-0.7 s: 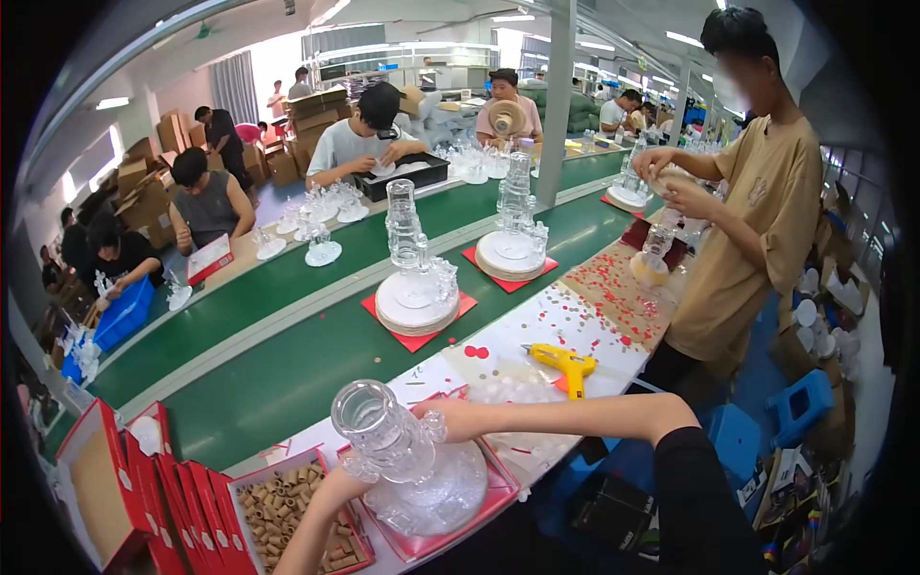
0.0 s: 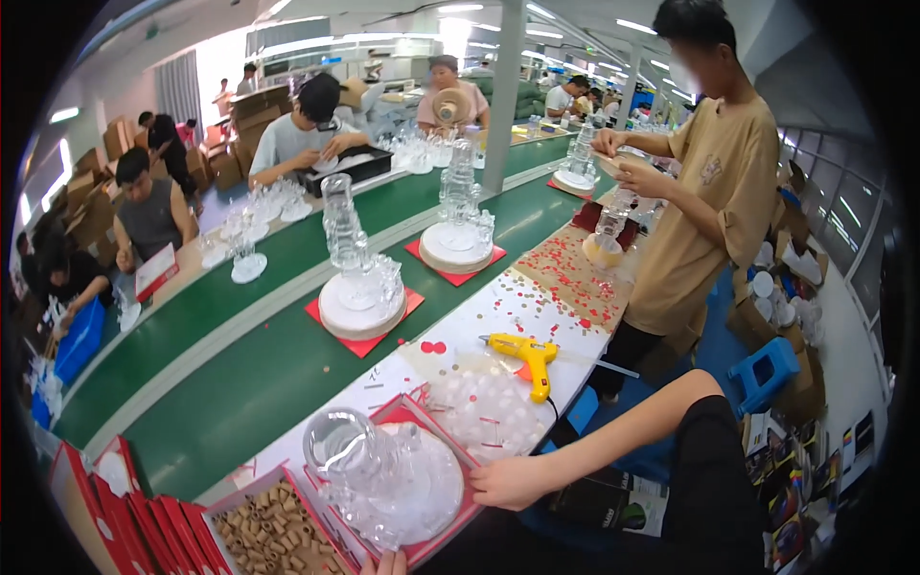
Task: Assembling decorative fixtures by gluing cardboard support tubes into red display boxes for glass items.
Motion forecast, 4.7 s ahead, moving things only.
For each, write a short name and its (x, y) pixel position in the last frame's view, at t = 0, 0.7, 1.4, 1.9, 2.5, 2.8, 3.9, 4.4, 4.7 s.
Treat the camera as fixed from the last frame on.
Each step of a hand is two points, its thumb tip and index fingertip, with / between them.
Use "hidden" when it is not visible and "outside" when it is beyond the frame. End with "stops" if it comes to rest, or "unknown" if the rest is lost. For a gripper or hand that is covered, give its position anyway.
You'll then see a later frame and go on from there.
clear glass ornament on round white base: (381, 471) (381, 471) (421, 481) (469, 541) (370, 463) (349, 447) stops
shallow red display box: (424, 496) (410, 500) (394, 503) (481, 550) (376, 480) stops
yellow hot glue gun: (526, 356) (526, 356) (526, 356) (526, 356) (526, 356) (526, 356) (517, 418) (474, 500) (474, 501)
left hand: outside/(402, 552) (412, 574)/(408, 551) outside/(396, 574) (382, 550)/(421, 514) outside/(292, 551) (319, 529)/(304, 514) (360, 552)/(360, 538) (365, 556)/(371, 533) (368, 555)/(374, 532)
right hand: (497, 505)/(490, 497) (475, 459)/(466, 453) (458, 490)/(426, 425) (544, 525)/(488, 414) (383, 422)/(353, 352) (485, 372)/(466, 346) (556, 445)/(512, 416) (523, 520)/(481, 496) (523, 519)/(480, 490)

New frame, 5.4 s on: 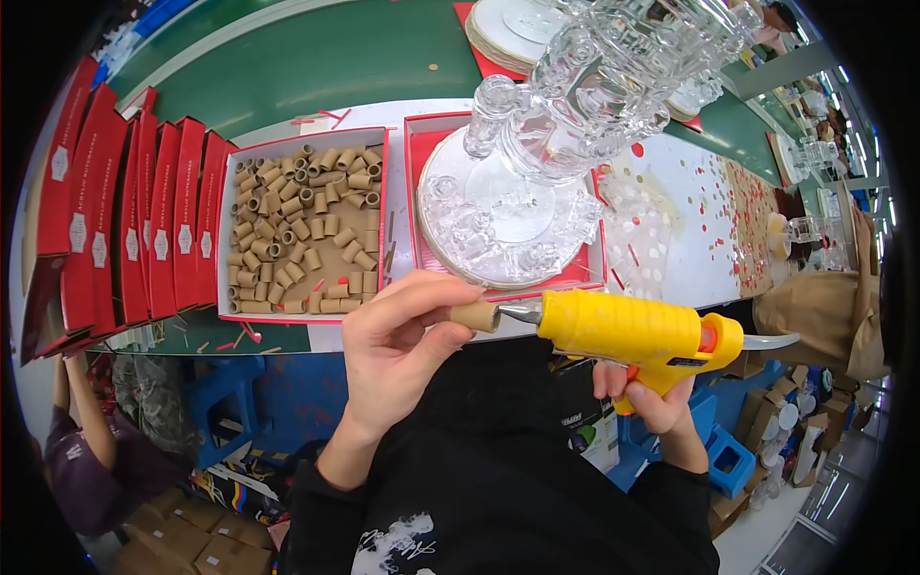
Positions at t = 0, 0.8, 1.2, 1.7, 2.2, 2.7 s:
small brown cardboard tube: (474, 316) (470, 315) (488, 305) (589, 301) (605, 289) (613, 283)
yellow hot glue gun: (647, 338) (643, 355) (678, 233) (687, 245) stops
left hand: (472, 333)/(470, 287) (464, 333)/(463, 289) (481, 321)/(485, 287) (564, 320)/(568, 299) (586, 302)/(592, 286) (553, 317)/(555, 301)
right hand: (630, 390)/(629, 326) (630, 402)/(629, 344) (698, 251)/(675, 245) (646, 309)/(640, 293) (677, 302)/(666, 294) (630, 288)/(611, 268)

